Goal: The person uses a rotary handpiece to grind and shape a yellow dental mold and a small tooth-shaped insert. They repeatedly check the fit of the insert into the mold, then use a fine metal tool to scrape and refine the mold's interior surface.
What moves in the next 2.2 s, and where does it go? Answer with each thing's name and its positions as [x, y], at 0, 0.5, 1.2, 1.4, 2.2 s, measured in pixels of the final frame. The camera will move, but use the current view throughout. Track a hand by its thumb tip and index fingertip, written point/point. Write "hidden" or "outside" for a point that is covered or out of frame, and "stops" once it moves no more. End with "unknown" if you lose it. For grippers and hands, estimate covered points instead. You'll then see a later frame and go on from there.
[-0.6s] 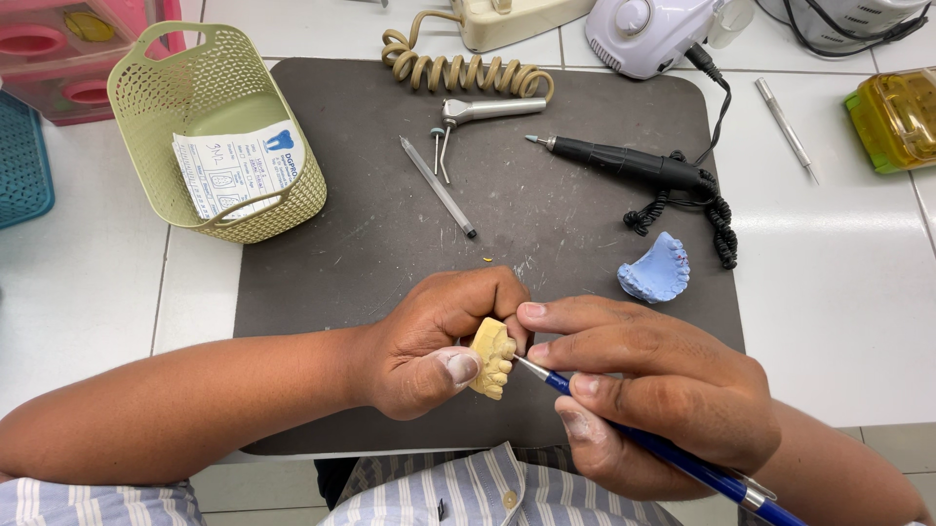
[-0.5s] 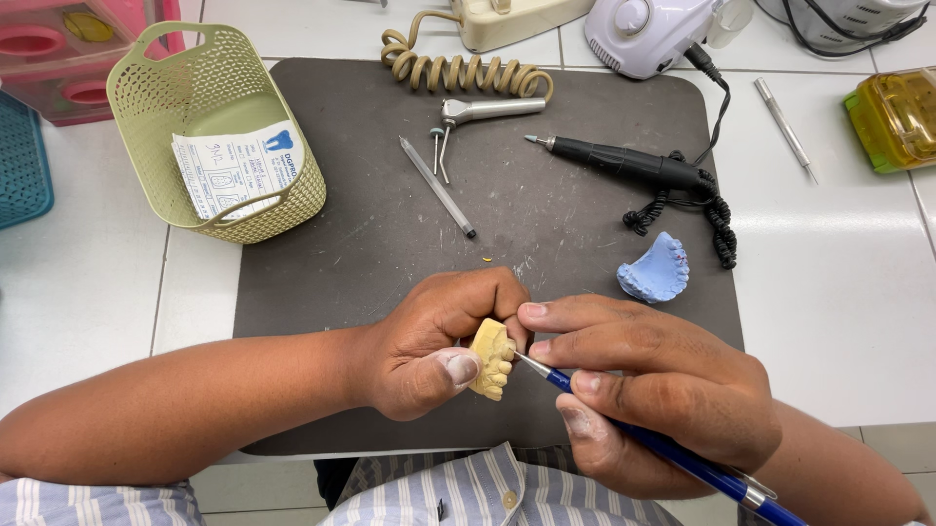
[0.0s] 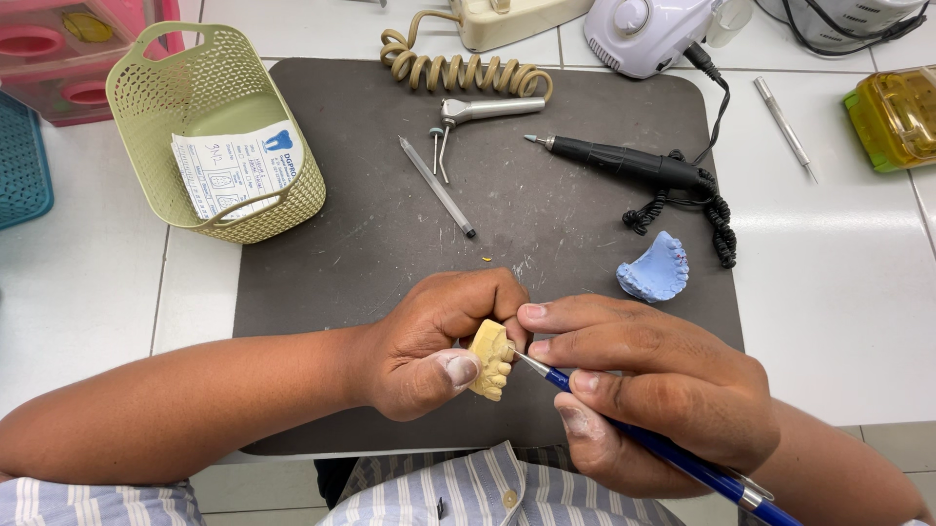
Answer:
yellow dental mold: [491, 359] [491, 360] [522, 282] [519, 255] [533, 237]
blue mechanical pencil with metal tip: [665, 447] [666, 450] [545, 219] [560, 235] hidden
left hand: [470, 358]/[498, 351] [473, 358]/[498, 351] [508, 324]/[503, 285] [513, 301]/[501, 262] [502, 263]/[508, 245]
right hand: [563, 398]/[580, 382] [562, 393]/[579, 382] [542, 236]/[559, 219] [552, 256]/[548, 176] [548, 255]/[562, 238]

